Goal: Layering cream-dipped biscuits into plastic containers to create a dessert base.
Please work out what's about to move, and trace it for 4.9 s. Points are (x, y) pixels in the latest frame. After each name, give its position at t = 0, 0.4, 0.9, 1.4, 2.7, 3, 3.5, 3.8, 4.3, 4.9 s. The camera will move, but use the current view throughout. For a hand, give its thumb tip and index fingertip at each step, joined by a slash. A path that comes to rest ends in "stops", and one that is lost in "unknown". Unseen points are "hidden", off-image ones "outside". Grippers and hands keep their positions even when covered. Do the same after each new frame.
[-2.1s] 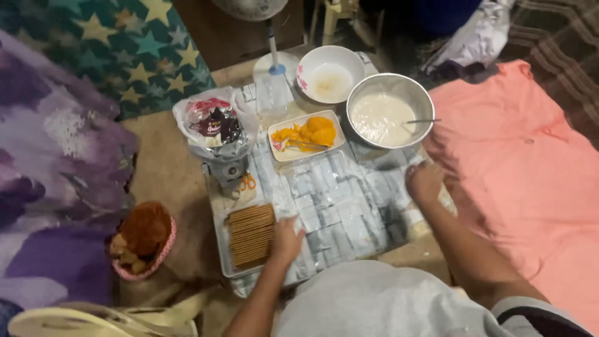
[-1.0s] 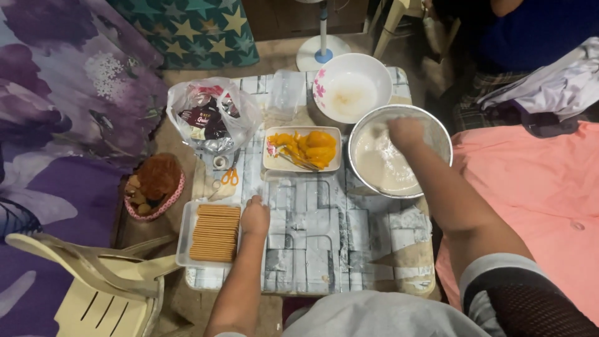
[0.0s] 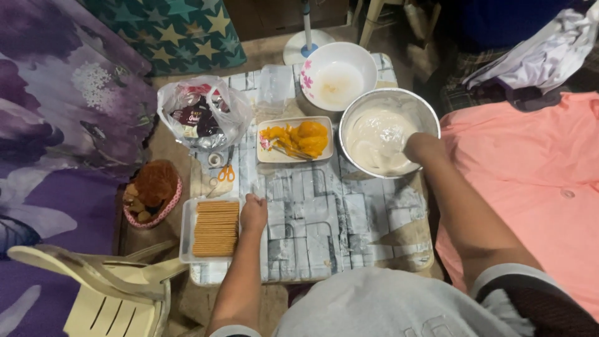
metal spoon: (397, 155) (385, 147) (387, 143) (397, 140) (390, 148) (393, 144) (398, 151) (392, 157) (350, 175) (313, 213)
clear plastic container: (270, 195) (270, 195) (270, 195) (270, 195) (297, 192) (319, 183) (327, 165) (329, 169) (334, 175) (313, 194)
left hand: (262, 199)/(258, 201) (262, 203)/(257, 206) (262, 205)/(258, 208) (262, 205)/(258, 208) (290, 208)/(280, 201) (317, 200)/(309, 188) (319, 168)/(299, 165) (328, 183)/(307, 170) (320, 178)/(318, 176) (284, 200)/(287, 192)
right hand: (412, 148)/(415, 152) (396, 150)/(400, 153) (403, 151)/(405, 156) (419, 144)/(421, 150) (400, 153)/(399, 149) (408, 152)/(405, 148) (414, 164)/(410, 159) (406, 170)/(403, 164) (374, 188)/(367, 186) (339, 215)/(332, 215)

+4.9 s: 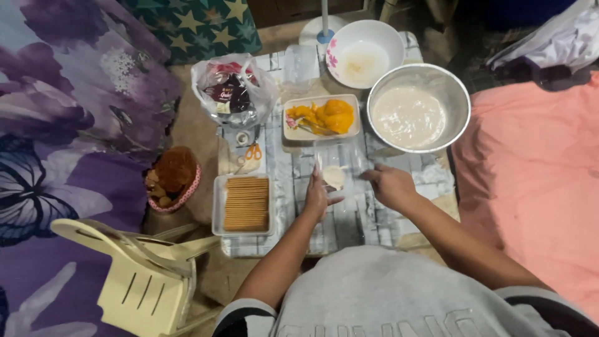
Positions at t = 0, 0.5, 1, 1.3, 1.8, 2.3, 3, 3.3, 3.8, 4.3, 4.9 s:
metal spoon: (348, 176) (330, 170) (340, 174) (341, 176) (344, 177) (356, 169) (339, 185) (333, 181) (324, 187) (314, 174) (404, 142)
clear plastic container: (339, 168) (329, 169) (327, 169) (330, 169) (326, 183) (326, 185) (325, 186) (321, 184) (309, 176) (298, 175) (301, 168)
left hand: (315, 169)/(315, 164) (313, 172)/(309, 156) (304, 168)/(307, 157) (307, 162)/(316, 153) (314, 173)/(329, 160) (312, 169)/(323, 162) (307, 173)/(315, 167) (302, 173)/(311, 165) (295, 172)/(293, 160) (283, 176)/(280, 169) (288, 178)/(282, 168)
right hand: (372, 179)/(365, 180) (349, 192)/(340, 177) (360, 193)/(351, 180) (358, 173)/(347, 173) (351, 173)/(352, 174) (367, 160)/(369, 163) (365, 174)/(361, 174) (350, 175)/(348, 177) (349, 203)/(340, 191) (335, 185)/(331, 180) (419, 161)/(416, 154)

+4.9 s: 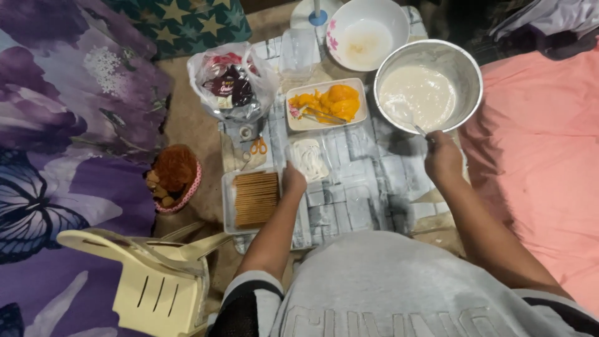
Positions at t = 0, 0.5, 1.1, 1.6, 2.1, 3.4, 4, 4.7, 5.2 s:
metal spoon: (414, 125) (444, 85) (425, 81) (424, 90) (420, 92) (426, 97) (379, 147) (348, 161) (358, 151)
clear plastic container: (348, 155) (348, 155) (348, 155) (348, 155) (349, 154) (369, 136) (356, 146) (347, 157) (345, 155)
left hand: (295, 171)/(287, 161) (309, 210)/(299, 215) (341, 174)/(336, 173) (333, 152)/(325, 148) (340, 148)/(333, 152) (363, 130)/(349, 129) (340, 143)/(332, 137) (330, 157)/(325, 141) (318, 150)/(323, 136)
right hand: (430, 143)/(427, 136) (460, 95)/(459, 92) (442, 87)/(441, 88) (445, 93)/(444, 95) (437, 99)/(436, 98) (449, 110)/(445, 107) (407, 153)/(399, 150) (364, 176)/(355, 169) (385, 155)/(377, 152)

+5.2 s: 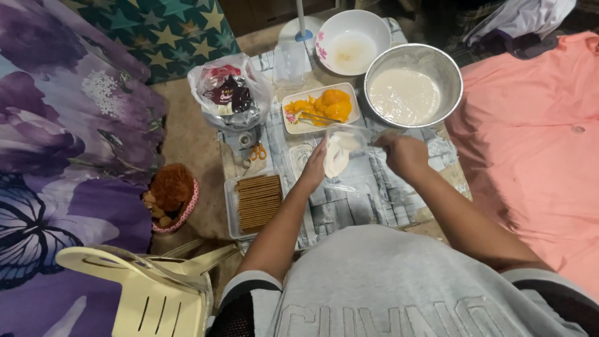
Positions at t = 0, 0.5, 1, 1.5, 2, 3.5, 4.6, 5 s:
metal spoon: (359, 145) (357, 159) (366, 159) (358, 158) (359, 149) (400, 120) (397, 105) (406, 112)
left hand: (320, 150)/(324, 136) (332, 142)/(338, 128) (334, 143)/(342, 131) (338, 145)/(343, 131) (333, 147)/(336, 131) (330, 150)/(326, 147) (308, 223)/(302, 225) (319, 220)/(314, 225)
right hand: (385, 147)/(377, 146) (371, 155)/(369, 155) (380, 147)/(378, 149) (373, 155)/(371, 157) (381, 142)/(379, 145) (419, 129)/(415, 128) (414, 108)/(412, 108) (417, 110)/(416, 107)

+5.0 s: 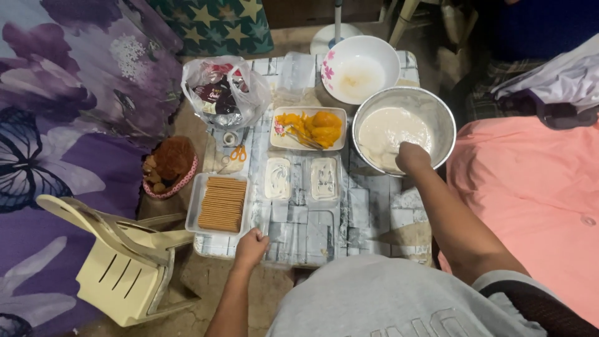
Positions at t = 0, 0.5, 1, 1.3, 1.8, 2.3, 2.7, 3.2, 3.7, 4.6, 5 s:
metal spoon: (391, 155) (386, 145) (390, 144) (390, 144) (351, 183) (343, 177) (335, 184) (343, 160) (345, 150) (329, 165) (338, 160)
clear plastic container: (274, 236) (325, 184) (348, 171) (346, 170) (342, 175) (338, 179) (328, 180) (334, 175) (329, 169) (324, 166) (324, 168)
left hand: (269, 240)/(263, 243) (321, 190)/(312, 176) (338, 165)/(325, 159) (336, 162)/(325, 159) (322, 173)/(321, 167) (322, 181)/(317, 169) (316, 181)/(309, 169) (316, 170)/(317, 160) (308, 161)/(314, 158) (304, 161)/(311, 153) (304, 158)/(310, 153)
right hand: (402, 158)/(403, 153) (403, 154)/(400, 151) (410, 157)/(406, 153) (407, 158)/(407, 154) (377, 186)/(368, 183) (362, 190)/(358, 188) (353, 203)/(350, 197) (360, 169)/(359, 165) (369, 144)/(365, 144) (349, 162)/(344, 158) (351, 164)/(349, 160)

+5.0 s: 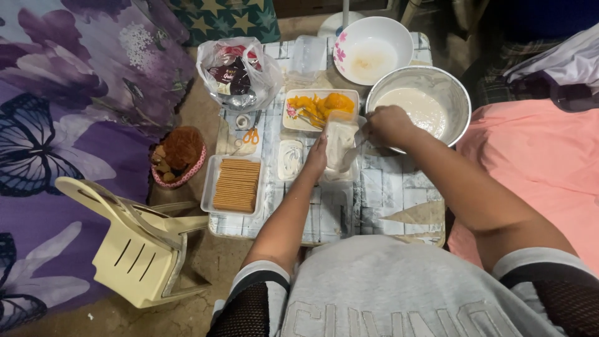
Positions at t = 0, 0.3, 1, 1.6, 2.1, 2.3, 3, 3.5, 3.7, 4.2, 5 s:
metal spoon: (358, 134) (354, 150) (347, 156) (338, 152) (336, 161) (348, 146) (418, 129) (443, 118) (440, 138) (403, 133) (396, 130)
clear plastic container: (342, 144) (342, 145) (324, 138) (329, 143) (324, 147) (307, 169) (294, 212) stops
clear plastic container: (330, 213) (330, 213) (330, 213) (330, 213) (330, 213) (330, 213) (330, 213) (330, 213) (335, 216) (354, 165) (374, 155)
left hand: (322, 134)/(327, 130) (321, 135)/(327, 129) (305, 140)/(301, 131) (307, 145)/(306, 138) (299, 146)/(301, 141) (285, 163)/(286, 159) (278, 208)/(272, 201) (318, 213)/(317, 220) (328, 217)/(319, 215) (344, 164)/(341, 169) (358, 155)/(356, 159)
right hand: (371, 137)/(369, 134) (370, 136)/(367, 135) (367, 167)/(369, 167) (352, 157)/(356, 162) (361, 161)/(362, 164) (372, 155)/(370, 154) (438, 138)/(431, 139) (462, 122)/(464, 122) (456, 134)/(459, 134) (416, 135)/(416, 139) (420, 143)/(416, 141)

